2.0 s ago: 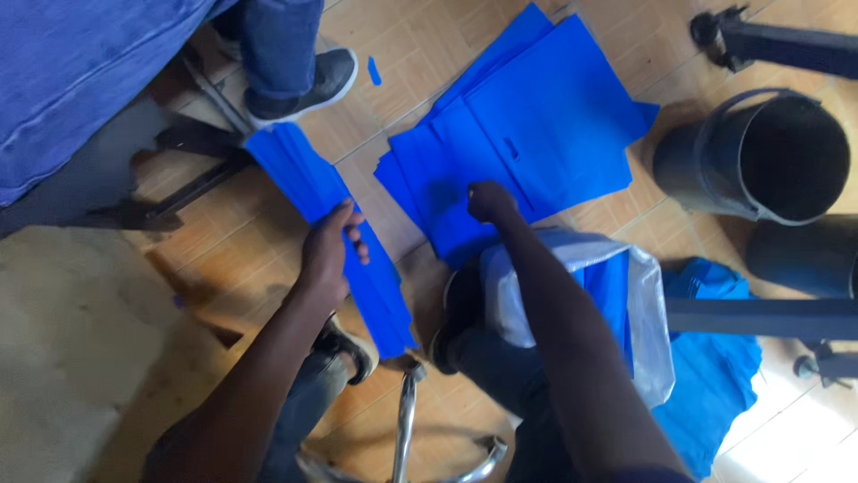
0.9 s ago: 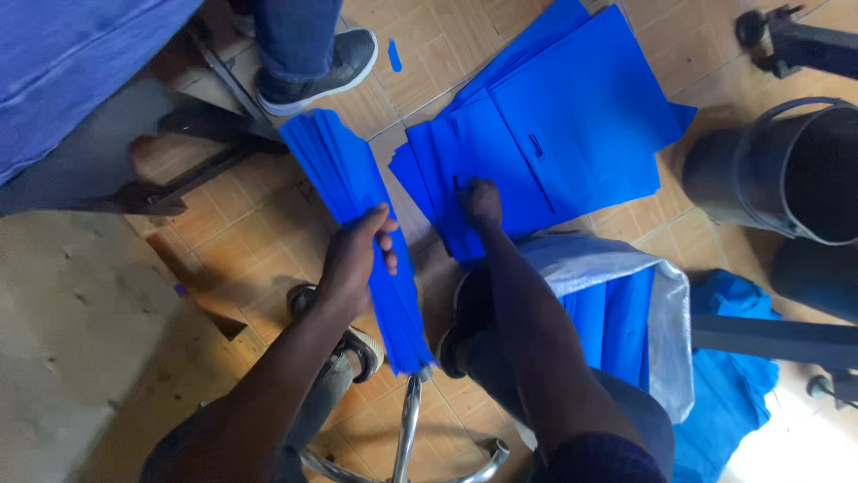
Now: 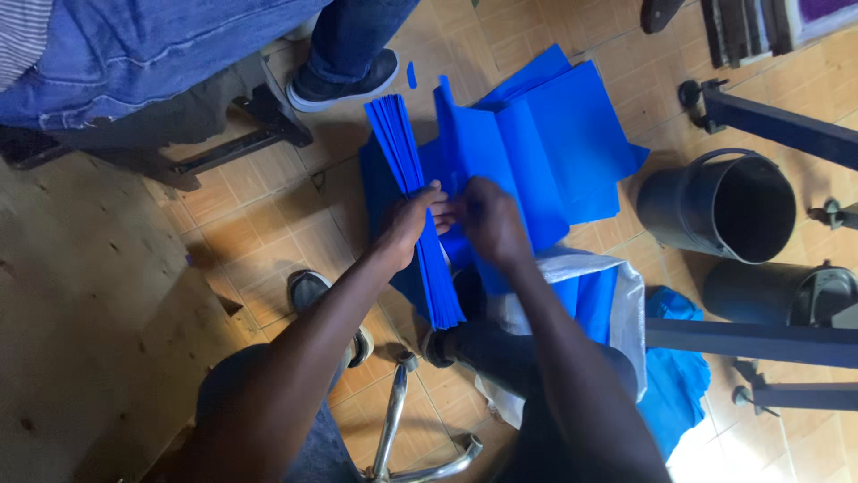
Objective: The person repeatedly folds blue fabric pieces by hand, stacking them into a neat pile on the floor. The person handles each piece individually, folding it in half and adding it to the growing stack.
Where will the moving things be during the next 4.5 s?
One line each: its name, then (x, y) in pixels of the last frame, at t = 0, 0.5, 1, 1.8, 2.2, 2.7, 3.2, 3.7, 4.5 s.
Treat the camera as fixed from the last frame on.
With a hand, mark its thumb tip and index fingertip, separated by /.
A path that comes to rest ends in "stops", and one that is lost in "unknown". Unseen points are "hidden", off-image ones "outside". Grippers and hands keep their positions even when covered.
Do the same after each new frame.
bundle of blue fabric bags: (417, 212) (408, 204) (410, 195) (395, 204) (391, 212) (388, 206) (380, 198) (420, 209) (408, 202)
blue fabric bag: (489, 181) (441, 172) (435, 184) hidden hidden hidden hidden hidden hidden
blue fabric bag: hidden hidden hidden (490, 166) (490, 166) (490, 166) (496, 167) (543, 117) (487, 155)
left hand: (441, 183)/(449, 196) (436, 178)/(440, 186) (438, 173)/(441, 180) (404, 191)/(413, 208) (392, 212)/(401, 226) (387, 210)/(399, 224) (383, 204)/(399, 217) (445, 219)/(449, 212) (413, 203)/(434, 218)
right hand: (455, 206)/(463, 205) (434, 226)/(417, 199) (438, 217)/(424, 207) (552, 188)/(555, 177) (559, 177)/(559, 177) (479, 203)/(480, 201) (474, 174)/(482, 168) (476, 200)/(470, 180) (434, 249)/(430, 217)

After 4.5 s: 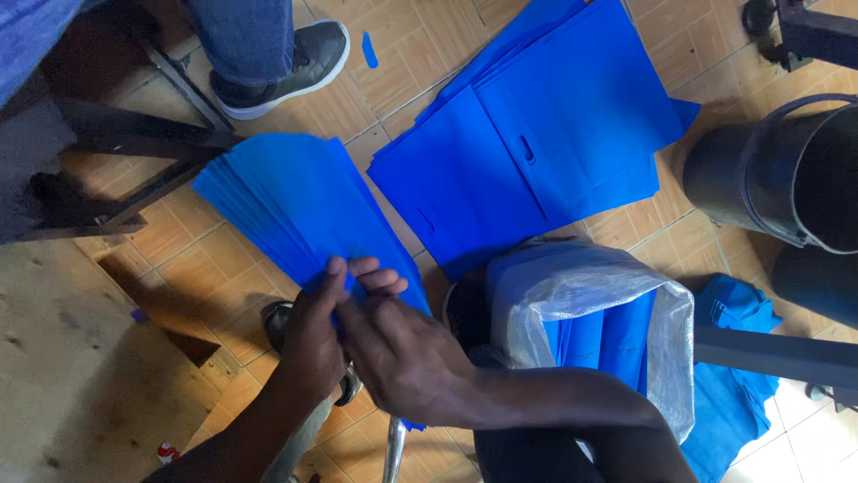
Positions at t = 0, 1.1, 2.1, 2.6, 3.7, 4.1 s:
bundle of blue fabric bags: (328, 255) (341, 273) (320, 271) (353, 302) (333, 268) (316, 252)
blue fabric bag: (572, 114) (572, 114) (588, 106) (533, 150) (358, 264) (338, 251)
left hand: (331, 261)/(374, 267) (365, 272)/(377, 286) (348, 263)/(362, 268) (379, 277)/(405, 272) (352, 236)/(381, 233) (344, 232)/(363, 224)
right hand: (347, 345)/(336, 298) (512, 167)/(513, 152) (533, 145)/(536, 146) (547, 164)/(569, 162) (332, 306)/(343, 292) (327, 333)/(343, 302)

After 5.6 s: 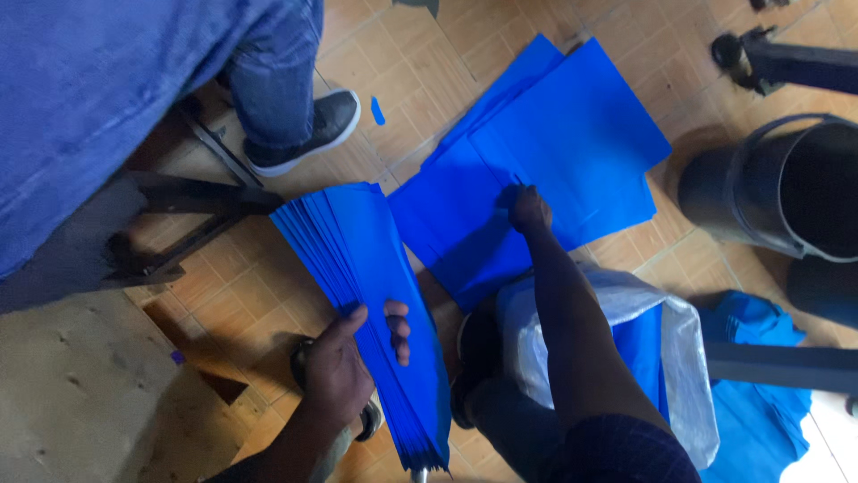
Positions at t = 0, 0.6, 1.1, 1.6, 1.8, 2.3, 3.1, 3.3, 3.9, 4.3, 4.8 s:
bundle of blue fabric bags: (378, 315) (376, 309) (366, 304) (363, 306) (351, 293) (349, 287) (356, 300) (355, 294) (364, 307) (365, 309) (372, 298)
blue fabric bag: (570, 141) (561, 147) (434, 231) (344, 300) (340, 303) (332, 305) hidden hidden hidden hidden hidden
blue fabric bag: hidden hidden (549, 166) (549, 166) (549, 166) (549, 166) (549, 166) (549, 166) (566, 146) (560, 143) (555, 149)
left hand: (361, 306)/(400, 309) (362, 301)/(397, 304) (385, 291)/(398, 280) (377, 269)/(388, 259) (366, 268)/(373, 264) (355, 265)/(376, 249) (363, 265)/(393, 273) (363, 263)/(393, 279) (366, 292)/(392, 315) (374, 289)/(395, 310) (381, 291)/(403, 306)
right hand: (516, 202)/(517, 195) (501, 209)/(506, 195) (453, 222)/(467, 232) (382, 327)/(383, 297) (361, 300)/(371, 296) (365, 308)/(368, 306) (460, 230)/(469, 206) (515, 195)/(520, 179) (521, 203)/(517, 196) (511, 176)/(520, 185) (493, 193)/(513, 189)

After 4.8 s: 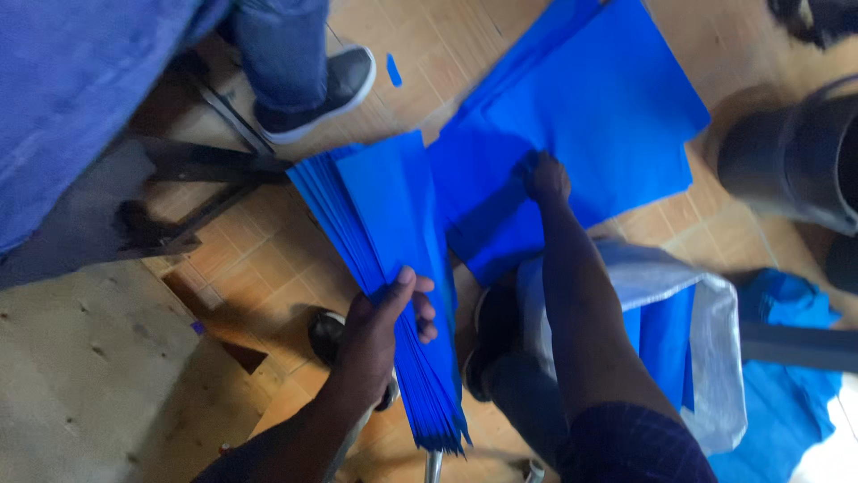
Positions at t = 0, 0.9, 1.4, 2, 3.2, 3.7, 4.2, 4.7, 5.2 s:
bundle of blue fabric bags: (395, 279) (414, 278) (363, 270) (381, 266) (388, 275) (393, 278) (390, 268) (382, 261) (376, 247)
blue fabric bag: (590, 118) (407, 252) (71, 475) (240, 431) hidden hidden hidden hidden hidden
blue fabric bag: hidden (579, 134) (579, 134) (579, 134) (605, 112) (587, 123) (555, 149) (454, 227) (379, 262)
left hand: (405, 271)/(428, 287) (441, 263)/(441, 245) (388, 236)/(392, 225) (395, 235)/(407, 234) (410, 259)/(417, 264) (397, 265)/(408, 263) (404, 246)/(409, 248) (402, 243)/(410, 241) (395, 223)/(406, 216)
right hand: (516, 166)/(537, 162) (449, 217)/(463, 212) (387, 271)/(398, 256) (396, 277)/(396, 255) (528, 183)/(536, 171) (511, 177)/(514, 172) (490, 178)/(495, 165) (501, 198)/(518, 221) (407, 263)/(407, 241)

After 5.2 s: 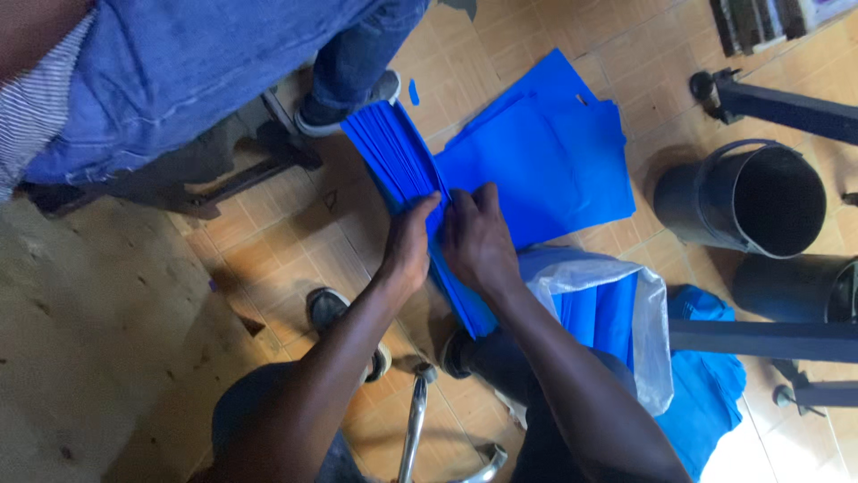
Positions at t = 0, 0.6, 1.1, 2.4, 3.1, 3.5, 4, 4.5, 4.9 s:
bundle of blue fabric bags: (418, 208) (425, 210) (416, 211) (394, 231) (412, 231) (436, 241) (434, 227) (442, 239) (424, 216)
blue fabric bag: (516, 174) (516, 174) (516, 174) (504, 172) (508, 193) (457, 207) (448, 190) (443, 198) (447, 233)
left hand: (441, 187)/(440, 190) (455, 183)/(453, 194) (424, 186)/(429, 190) (404, 209)/(404, 213) (432, 208)/(438, 206) (458, 203)/(453, 197) (460, 200)/(439, 225) (466, 199)/(447, 223) (443, 199)/(452, 209)
right hand: (450, 214)/(449, 200) (447, 216)/(447, 217) (491, 199)/(490, 196) (447, 232)/(450, 229) (513, 197)/(511, 207) (457, 234)/(462, 217) (454, 214)/(461, 213) (460, 231)/(467, 228) (472, 203)/(468, 209)

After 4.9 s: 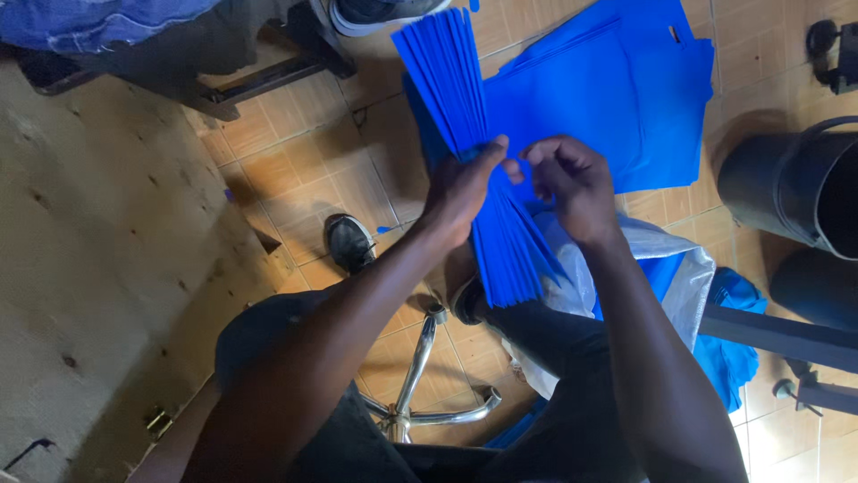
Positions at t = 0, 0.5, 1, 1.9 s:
bundle of blue fabric bags: (475, 158) (443, 147) (450, 161) (507, 192)
blue fabric bag: (563, 114) (563, 114) (587, 115) outside
left hand: (501, 142)/(508, 155) (480, 138)/(483, 139) (478, 153)/(479, 156) (544, 183)/(538, 182)
right hand: (536, 151)/(528, 158) (526, 160)/(520, 157) (476, 181)/(484, 172) (571, 175)/(574, 163)

